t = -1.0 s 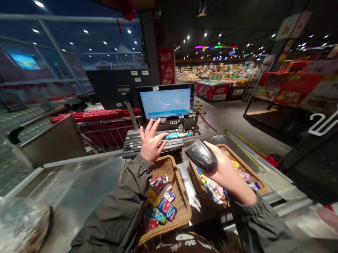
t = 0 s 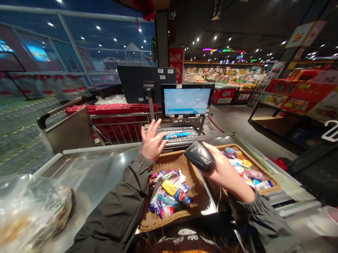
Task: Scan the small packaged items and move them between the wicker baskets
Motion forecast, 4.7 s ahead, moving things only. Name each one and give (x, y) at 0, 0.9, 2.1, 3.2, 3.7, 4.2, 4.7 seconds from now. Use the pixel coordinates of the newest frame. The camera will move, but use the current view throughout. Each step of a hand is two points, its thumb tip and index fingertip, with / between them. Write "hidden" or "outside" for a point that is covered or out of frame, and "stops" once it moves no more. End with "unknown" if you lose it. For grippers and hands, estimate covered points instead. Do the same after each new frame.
black handheld barcode scanner: (200, 156) (199, 164) (281, 162) (279, 161) (280, 160) (283, 160) (282, 157)
thin blue candy stick: (176, 136) (174, 167) (170, 167) stops
left hand: (167, 139)/(167, 136) (169, 167)/(169, 167) (236, 167)/(239, 159) (231, 166)/(238, 161) (236, 164)/(238, 165) (242, 165)/(241, 167) (232, 138)/(229, 141)
right hand: (203, 167)/(196, 149) (200, 174)/(196, 166) (273, 168)/(275, 159) (270, 166)/(274, 156) (272, 166)/(276, 156) (274, 166)/(277, 157) (272, 161)/(277, 153)

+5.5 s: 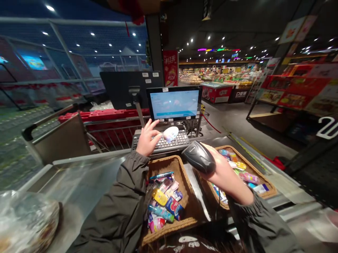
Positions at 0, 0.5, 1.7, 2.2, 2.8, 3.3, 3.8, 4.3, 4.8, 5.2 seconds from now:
black handheld barcode scanner: (199, 158) (186, 161) (212, 168) (264, 163) (261, 158) (257, 157) (252, 159) (234, 157) (198, 161) (187, 166)
white egg-shaped candy pack: (171, 133) (160, 139) (174, 184) hidden hidden hidden hidden (179, 195) stops
white stick packet with purple end: hidden hidden hidden hidden hidden hidden (215, 149) (207, 135) (178, 137) (166, 142)
left hand: (161, 135)/(161, 139) (150, 141)/(150, 145) (171, 178)/(171, 177) (209, 169)/(210, 164) (221, 164)/(222, 166) (200, 163)/(204, 162) (204, 156)/(205, 158) (196, 130)/(193, 134) (163, 133)/(165, 136) (152, 138)/(153, 142)
right hand: (201, 167)/(194, 152) (188, 172)/(182, 154) (211, 179)/(209, 163) (255, 171)/(261, 161) (254, 167)/(257, 153) (249, 165)/(252, 152) (245, 167)/(248, 152) (230, 165)/(232, 147) (199, 173)/(193, 158) (188, 178)/(182, 163)

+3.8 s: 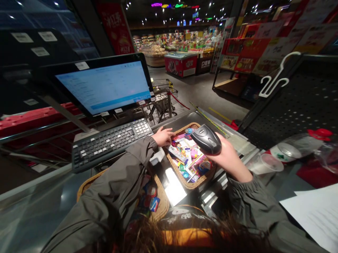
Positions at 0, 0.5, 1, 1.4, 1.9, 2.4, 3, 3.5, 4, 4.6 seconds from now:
black handheld barcode scanner: (206, 140) (185, 147) (140, 171) (124, 184) (131, 184) (146, 178) (206, 147) (218, 142) (220, 137) (207, 139)
white stick packet with purple end: (178, 133) (153, 127) (100, 148) (78, 163) (102, 179) (134, 195) hidden hidden hidden hidden
white stick packet with purple end: hidden hidden hidden hidden hidden hidden hidden hidden (194, 141) (169, 140)
left hand: (168, 144)/(170, 146) (136, 125)/(137, 129) (72, 148)/(85, 149) (49, 164)/(64, 164) (85, 178)/(91, 180) (124, 190)/(125, 192) (149, 171)/(151, 163) (185, 153)/(193, 151) (184, 160)/(186, 158) (157, 136)/(156, 138)
right hand: (201, 151)/(204, 133) (183, 158)/(182, 137) (144, 184)/(131, 169) (129, 198)/(115, 183) (138, 196)/(125, 182) (148, 190)/(142, 175) (197, 160)/(203, 144) (211, 153)/(216, 134) (214, 148)/(217, 131) (202, 150)/(204, 132)

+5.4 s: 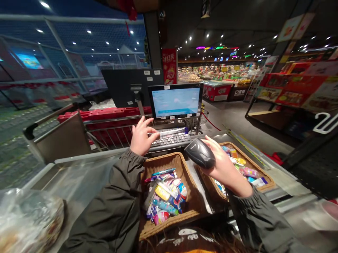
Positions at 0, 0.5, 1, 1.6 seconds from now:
black handheld barcode scanner: (200, 153) (186, 159) (186, 158) (190, 158)
white stick packet with purple end: (173, 132) (159, 135) (160, 139) (167, 164)
left hand: (158, 134)/(157, 137) (143, 138)/(143, 141) (145, 141)/(145, 144) (158, 161)/(158, 164)
right hand: (202, 163)/(196, 151) (190, 170)/(181, 159) (188, 168)/(182, 154) (192, 167)/(187, 158)

